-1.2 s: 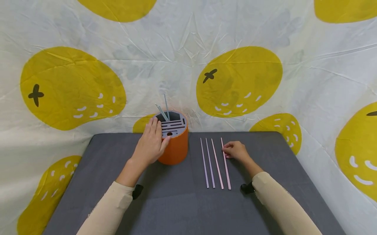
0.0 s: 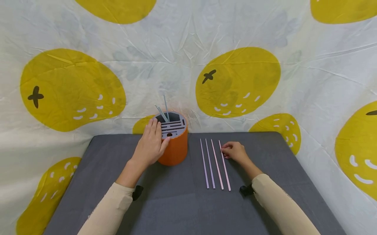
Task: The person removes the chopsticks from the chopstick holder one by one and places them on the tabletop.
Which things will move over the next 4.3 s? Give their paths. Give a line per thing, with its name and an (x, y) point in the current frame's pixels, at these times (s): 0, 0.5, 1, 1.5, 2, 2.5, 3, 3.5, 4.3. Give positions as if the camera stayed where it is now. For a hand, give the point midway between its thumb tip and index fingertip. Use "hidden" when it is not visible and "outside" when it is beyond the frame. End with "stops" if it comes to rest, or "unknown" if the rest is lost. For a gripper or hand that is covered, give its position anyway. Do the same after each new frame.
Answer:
pale green chopstick: (161, 114) (161, 114) (161, 114) (161, 114) (161, 114) (161, 114) (162, 113) (164, 112) (177, 106)
right hand: (226, 149) (220, 132) (204, 119) (182, 113) (169, 115) (167, 116) (168, 115) (169, 113) (180, 97)

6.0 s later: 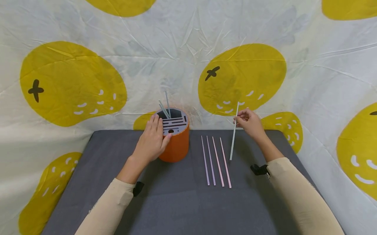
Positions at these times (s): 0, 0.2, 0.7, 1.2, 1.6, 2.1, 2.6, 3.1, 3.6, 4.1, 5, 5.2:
pale green chopstick: hidden (235, 140) (236, 154) (236, 161) (235, 162) (234, 163) stops

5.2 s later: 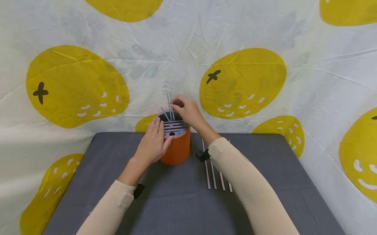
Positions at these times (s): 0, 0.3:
pale green chopstick: (172, 107) (180, 101)
right hand: (174, 105) (182, 94)

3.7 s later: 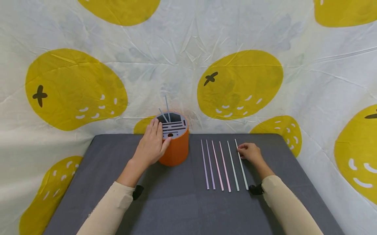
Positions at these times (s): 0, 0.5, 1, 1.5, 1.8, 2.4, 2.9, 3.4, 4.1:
light blue chopstick: (164, 116) (164, 116) (164, 116) (164, 116) (164, 116) (164, 116) (164, 115) (166, 113) (185, 97)
right hand: (242, 150) (243, 150) (239, 141) (223, 125) (209, 120) (177, 115) (167, 119) (168, 114) (187, 90)

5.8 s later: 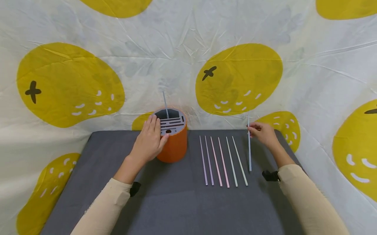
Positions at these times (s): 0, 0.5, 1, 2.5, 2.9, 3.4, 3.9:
light blue chopstick: (249, 144) (250, 154) (249, 158) (249, 162) (249, 162) hidden hidden
right hand: (252, 128) (251, 140) (249, 143) (241, 134) (224, 124) (200, 110) (178, 103)

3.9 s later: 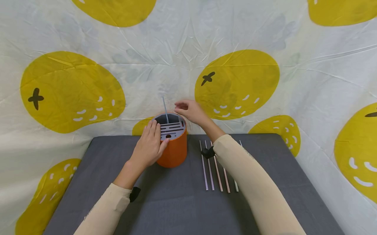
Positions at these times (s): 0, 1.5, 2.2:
light blue chopstick: (166, 110) (172, 107) (188, 90)
right hand: (178, 107) (175, 100) (194, 81)

